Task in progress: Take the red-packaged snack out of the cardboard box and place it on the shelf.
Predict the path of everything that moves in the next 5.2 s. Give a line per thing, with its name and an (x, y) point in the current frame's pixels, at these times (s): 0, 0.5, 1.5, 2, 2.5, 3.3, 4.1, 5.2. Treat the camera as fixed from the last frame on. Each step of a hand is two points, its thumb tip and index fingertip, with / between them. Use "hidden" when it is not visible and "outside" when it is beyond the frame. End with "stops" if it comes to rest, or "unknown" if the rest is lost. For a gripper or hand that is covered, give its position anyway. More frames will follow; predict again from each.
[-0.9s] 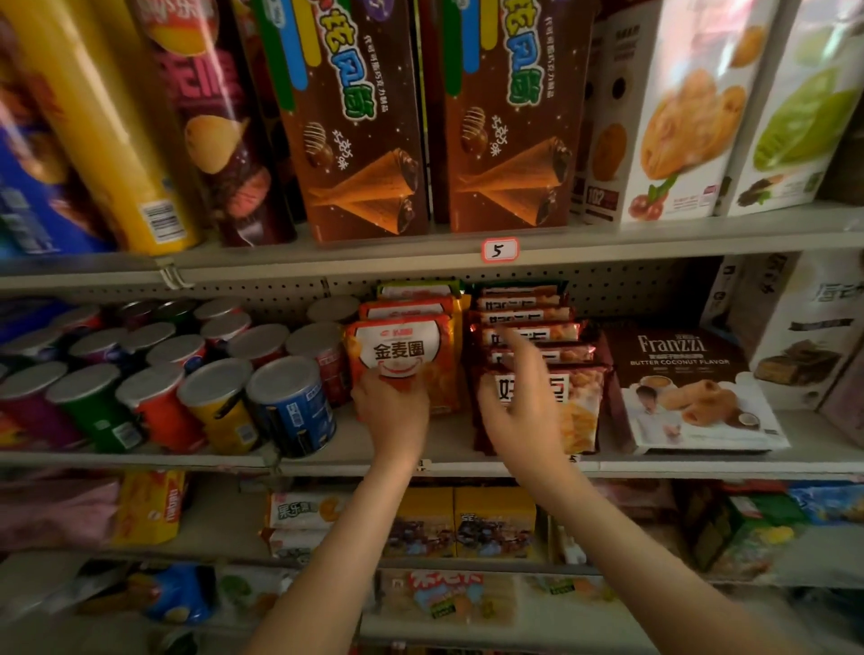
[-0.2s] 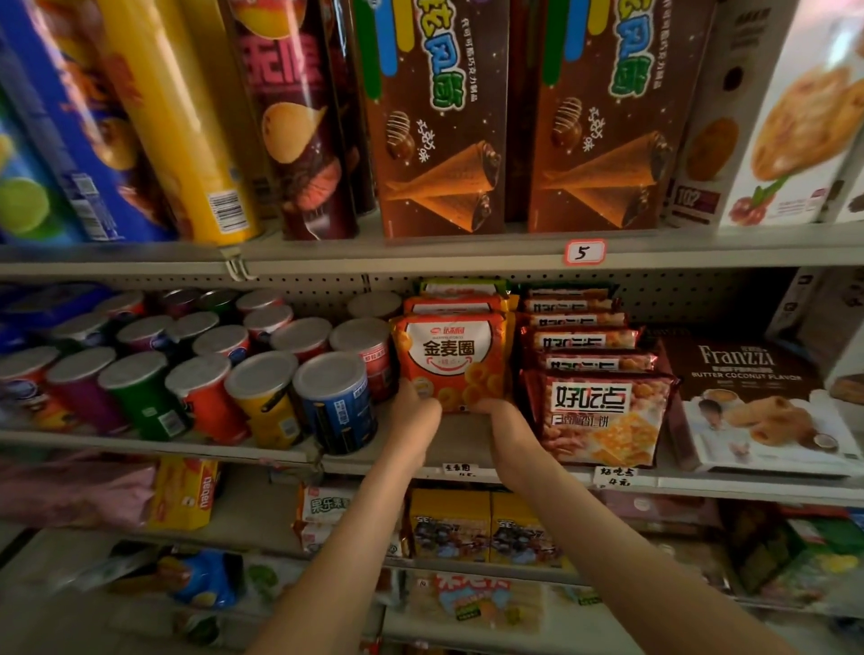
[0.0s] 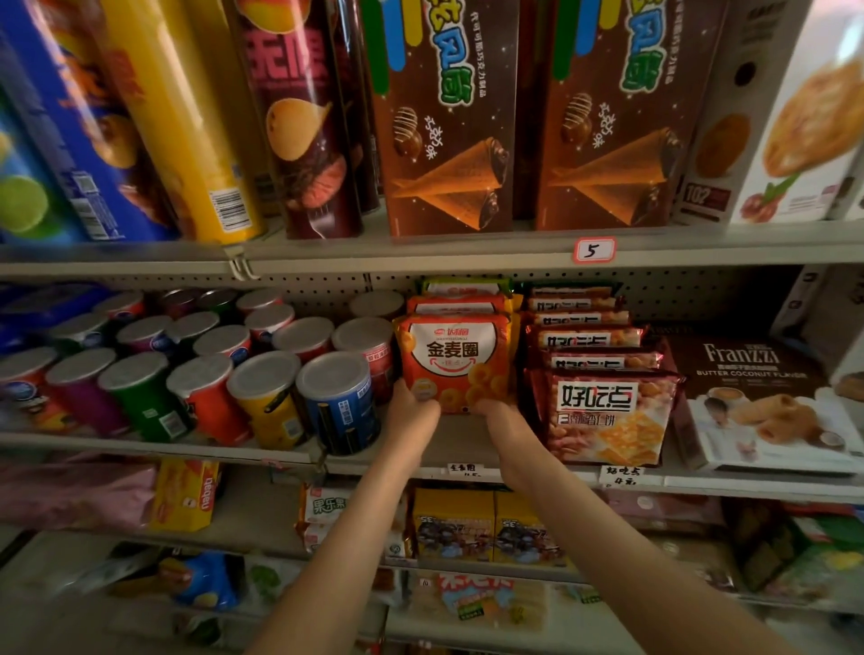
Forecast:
small blue wafer box: hidden hidden hidden (287, 471) (287, 471) (283, 468) (277, 465) (232, 473)
left hand: (437, 389)/(425, 367) (436, 318)/(437, 285) (428, 337)/(439, 290) (394, 380)/(383, 348) (248, 533)/(253, 527) (253, 489)/(254, 468) (262, 484)/(271, 461) (300, 539)/(311, 549)
right hand: (468, 405)/(478, 399) (450, 326)/(461, 282) (473, 361)/(457, 287) (409, 391)/(406, 349) (258, 559)/(262, 523) (277, 468)/(305, 447) (283, 431)/(284, 433) (285, 538)/(304, 529)

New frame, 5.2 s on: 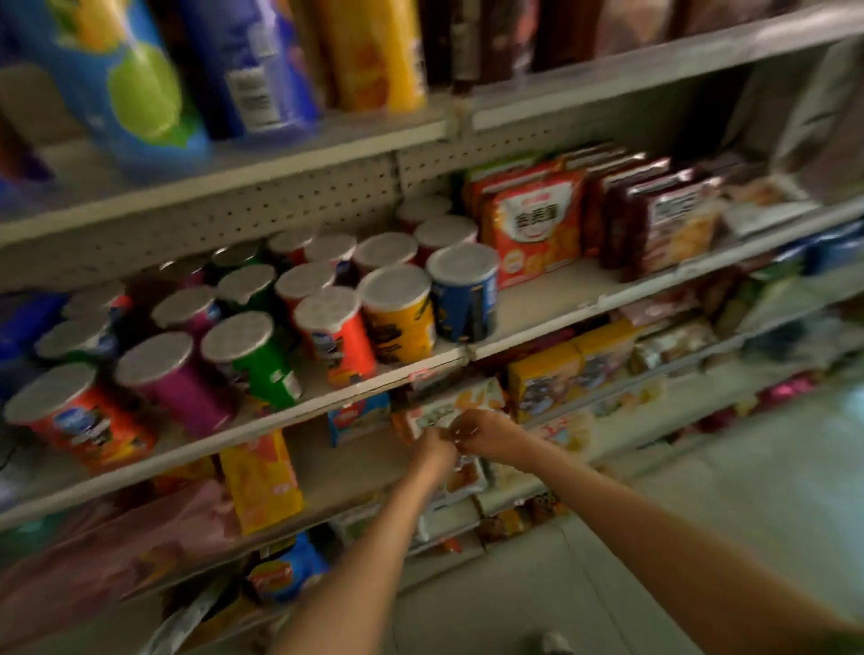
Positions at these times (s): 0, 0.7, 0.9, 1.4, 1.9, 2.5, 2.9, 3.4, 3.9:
blue chocolate chip cookie pack: hidden (792, 270) (792, 270) (792, 270) (789, 269) (765, 273) stops
blue chocolate chip cookie pack: hidden (850, 256) (850, 256) (850, 256) (850, 256) (850, 256) (845, 254) (835, 259) (832, 262)
left hand: (452, 441)/(461, 447) (795, 369)/(804, 375) (833, 341)/(834, 344) (839, 291)/(854, 291) (783, 287)/(783, 277) (820, 271)/(826, 264) (843, 263)/(843, 255) (844, 256)/(839, 260) (838, 254)/(823, 264)
right hand: (452, 439)/(453, 431) (809, 383)/(804, 375) (848, 359)/(845, 350) outside/(858, 295) (820, 268)/(821, 267) (845, 263)/(848, 266) outside outside outside

